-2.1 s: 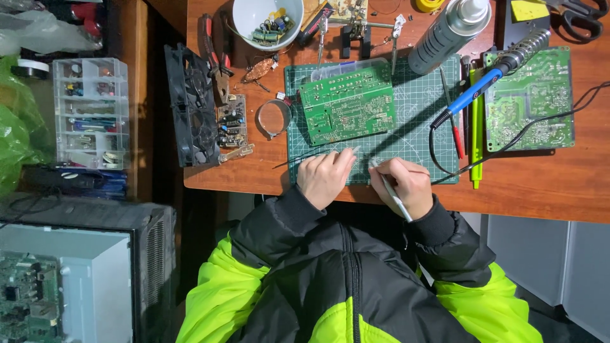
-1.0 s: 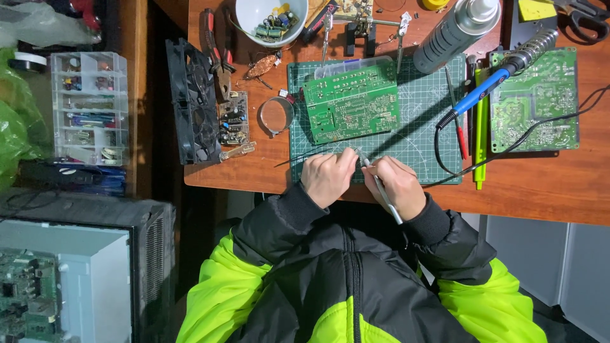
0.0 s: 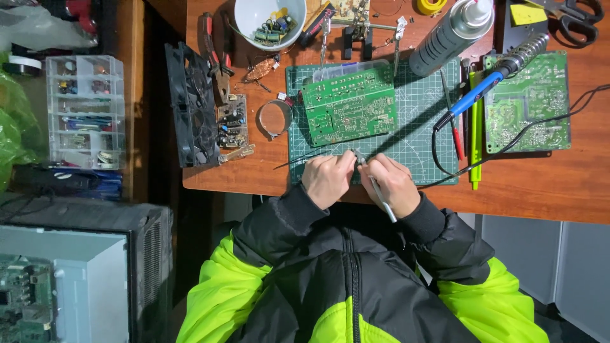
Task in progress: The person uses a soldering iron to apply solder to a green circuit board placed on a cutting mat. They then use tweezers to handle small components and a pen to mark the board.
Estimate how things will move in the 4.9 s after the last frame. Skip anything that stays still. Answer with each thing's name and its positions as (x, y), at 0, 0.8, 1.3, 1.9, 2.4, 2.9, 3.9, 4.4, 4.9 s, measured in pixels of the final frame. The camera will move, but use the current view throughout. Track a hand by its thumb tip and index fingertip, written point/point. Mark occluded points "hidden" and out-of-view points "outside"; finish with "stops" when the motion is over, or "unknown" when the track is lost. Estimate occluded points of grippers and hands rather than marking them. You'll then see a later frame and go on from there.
silver craft knife: (376, 187) (372, 183) (372, 184) (371, 181) (378, 183) (384, 188) (393, 187) (387, 186) (383, 186)
left hand: (353, 162)/(346, 168) (353, 162)/(346, 168) (355, 159)/(345, 168) (353, 162)/(347, 170) (352, 161)/(346, 169) (357, 158)/(350, 167) (360, 159)/(354, 161) (357, 159)/(352, 157) (355, 160)/(347, 161)
right hand: (363, 166)/(370, 177) (360, 162)/(367, 173) (366, 169)/(367, 176) (364, 163)/(365, 170) (367, 169)/(366, 172) (372, 169)/(373, 174) (385, 168)/(383, 171) (373, 169)/(376, 175) (370, 169)/(372, 174)

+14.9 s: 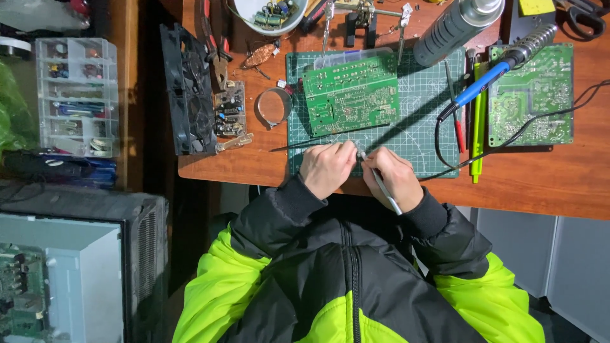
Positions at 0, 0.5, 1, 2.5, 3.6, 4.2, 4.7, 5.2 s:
silver craft knife: (378, 180) (375, 179) (373, 176) (373, 181) (384, 177) (388, 169) (374, 154) (374, 154)
thin black wire: (313, 145) (312, 147) (313, 145) (314, 146) (317, 136) (312, 131) (323, 106) (323, 110)
left hand: (351, 151)/(344, 162) (351, 153)/(344, 163) (353, 150)/(345, 162) (354, 150)/(343, 163) (315, 144)/(312, 133) (313, 128)/(313, 127) (324, 103)/(327, 108) (324, 105)/(326, 111)
right hand: (364, 163)/(367, 170) (365, 160)/(369, 170) (362, 162)/(367, 171) (366, 163)/(368, 172) (381, 156)/(381, 166) (377, 147)/(376, 152) (367, 141)/(364, 139) (369, 138)/(363, 135)

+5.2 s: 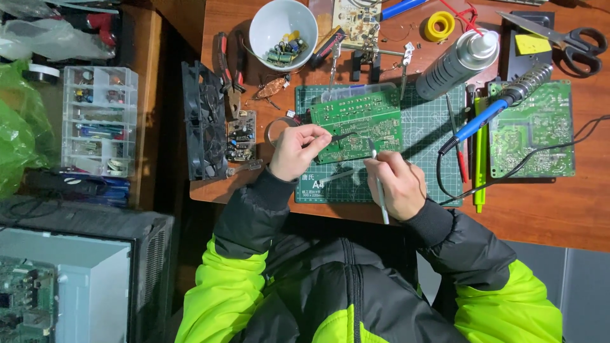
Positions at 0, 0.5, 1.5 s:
silver craft knife: (378, 182) (378, 183) (396, 181)
right hand: (374, 166)/(368, 163) (372, 166)/(366, 164) (402, 172)/(395, 157)

